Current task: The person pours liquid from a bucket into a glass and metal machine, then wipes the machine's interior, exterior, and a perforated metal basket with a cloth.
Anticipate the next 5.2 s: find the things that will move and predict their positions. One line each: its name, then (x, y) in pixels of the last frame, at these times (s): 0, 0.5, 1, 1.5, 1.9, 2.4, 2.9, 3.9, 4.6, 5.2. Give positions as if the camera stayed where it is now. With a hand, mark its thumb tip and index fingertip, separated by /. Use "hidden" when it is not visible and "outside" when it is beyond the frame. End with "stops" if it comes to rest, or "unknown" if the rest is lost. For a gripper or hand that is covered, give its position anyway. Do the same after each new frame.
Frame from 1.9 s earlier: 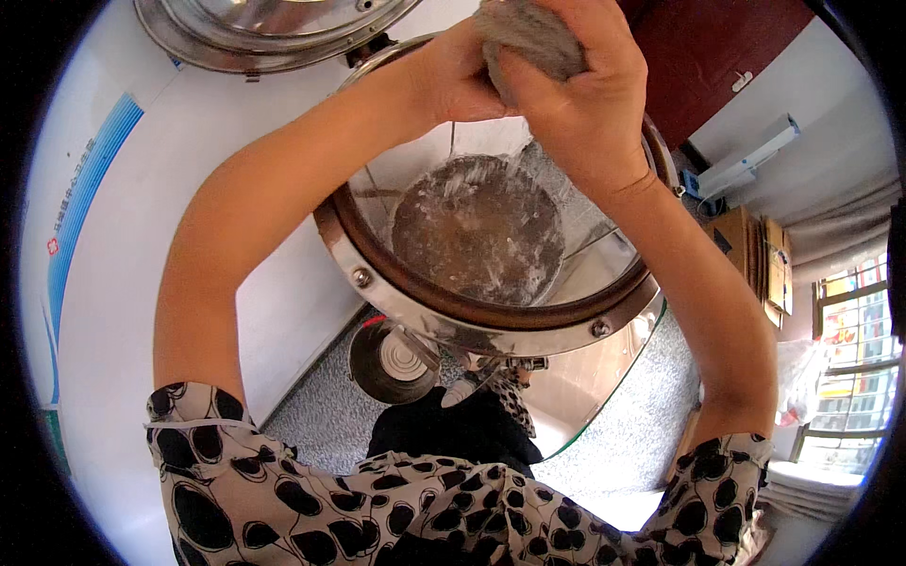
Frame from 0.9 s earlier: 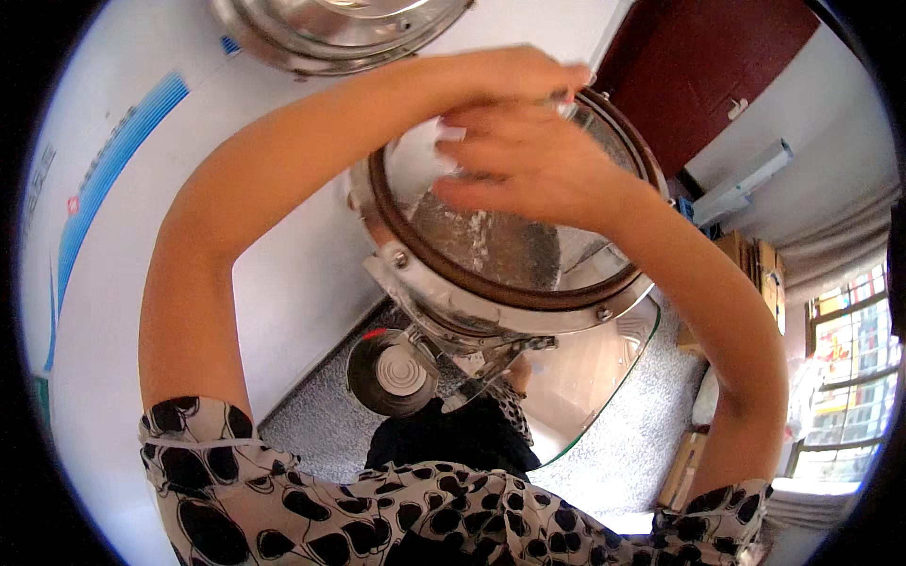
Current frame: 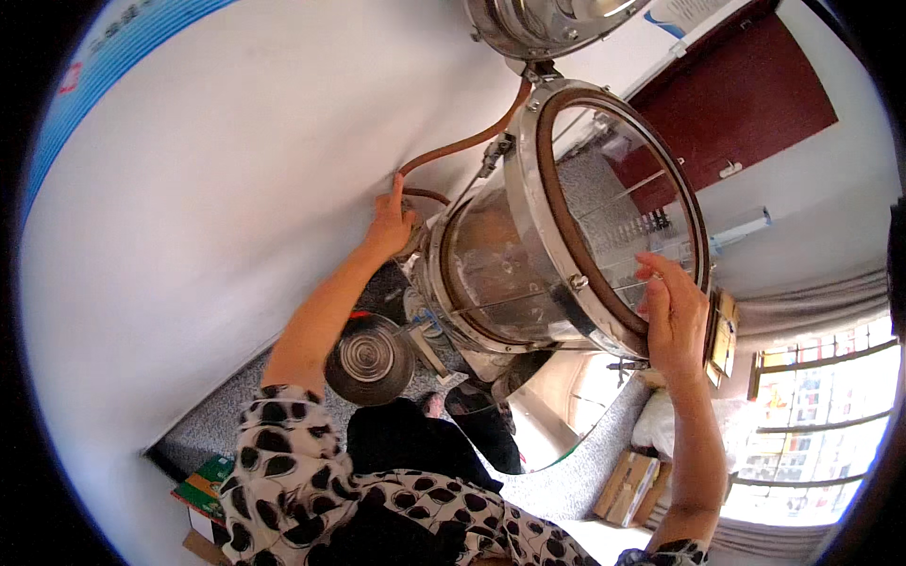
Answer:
gray-brown cloth: (411, 238) (393, 238) (464, 379) (524, 387) (615, 281) (586, 319) (584, 296) (522, 246) (544, 241) (588, 345)
left hand: (410, 211)/(398, 186) (408, 254)/(411, 250) (460, 384)/(459, 348) (487, 385)/(485, 360) (493, 392)/(479, 368) (446, 410)/(433, 394) (501, 401)/(484, 388) (518, 405)/(498, 401) (519, 391)/(487, 394) (505, 378)/(501, 361)
right hand: (652, 280)/(646, 261) (648, 276)/(634, 275) (609, 403)/(626, 385) (531, 425)/(525, 414) (618, 296)/(618, 280) (595, 339)/(589, 333) (587, 292)/(580, 282) (534, 239)/(527, 235) (569, 253)/(566, 248) (610, 361)/(604, 354)

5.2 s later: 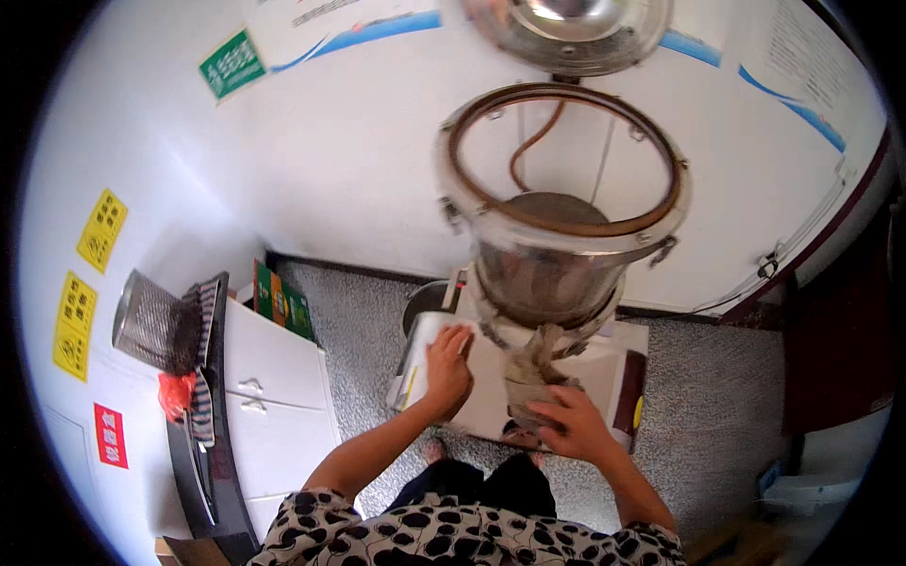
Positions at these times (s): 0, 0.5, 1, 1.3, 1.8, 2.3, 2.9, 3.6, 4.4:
gray-brown cloth: (534, 379) (522, 379) (515, 379) (520, 388) (516, 394) (519, 395) (517, 395) (513, 373) (527, 384)
metal valve lever: hidden hidden (477, 294) (484, 302) (476, 262) (469, 267) (469, 267) (469, 267) hidden
metal valve lever: hidden (460, 302) (460, 302) (460, 302) (467, 310) (473, 317) (440, 273) (448, 261) (448, 261)
left hand: (461, 352)/(468, 332) (384, 422)/(392, 414) (452, 313)/(458, 308) (482, 324)/(488, 326) (462, 269)/(478, 273) (485, 359)/(489, 359) (460, 315)/(468, 313) (352, 374)/(355, 369) (439, 416)/(453, 357)
right hand: (548, 431)/(541, 405) (515, 399)/(530, 373) (509, 394)/(526, 377) (501, 402)/(534, 395) (493, 404)/(533, 404) (492, 407)/(534, 407) (495, 404)/(536, 402) (504, 393)/(522, 372) (523, 420)/(547, 397)

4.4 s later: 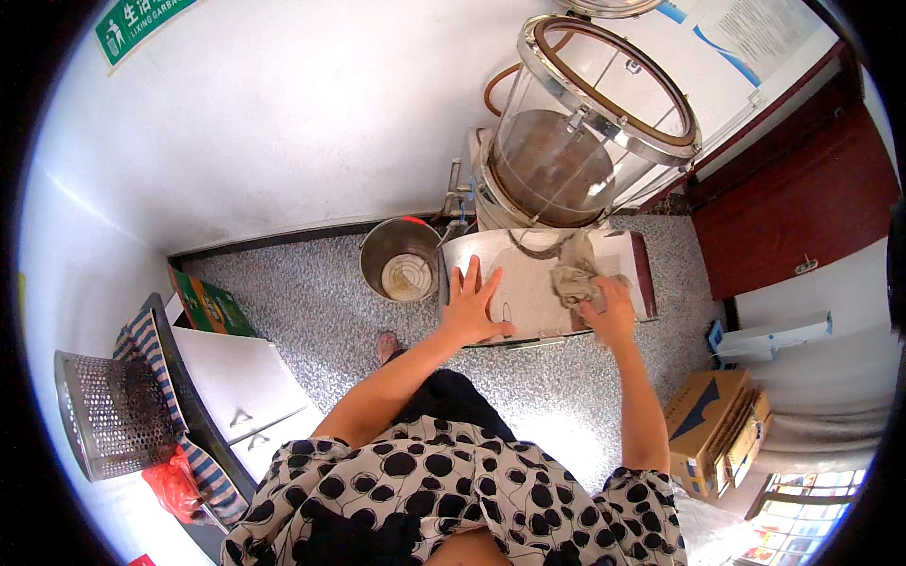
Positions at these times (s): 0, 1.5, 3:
gray-brown cloth: (576, 275) (626, 261) (466, 290)
left hand: (511, 334)/(500, 273) (514, 332)/(503, 274) (464, 264)/(452, 248)
right hand: (584, 306)/(598, 280) (623, 273)/(643, 266) (563, 283)/(571, 261)

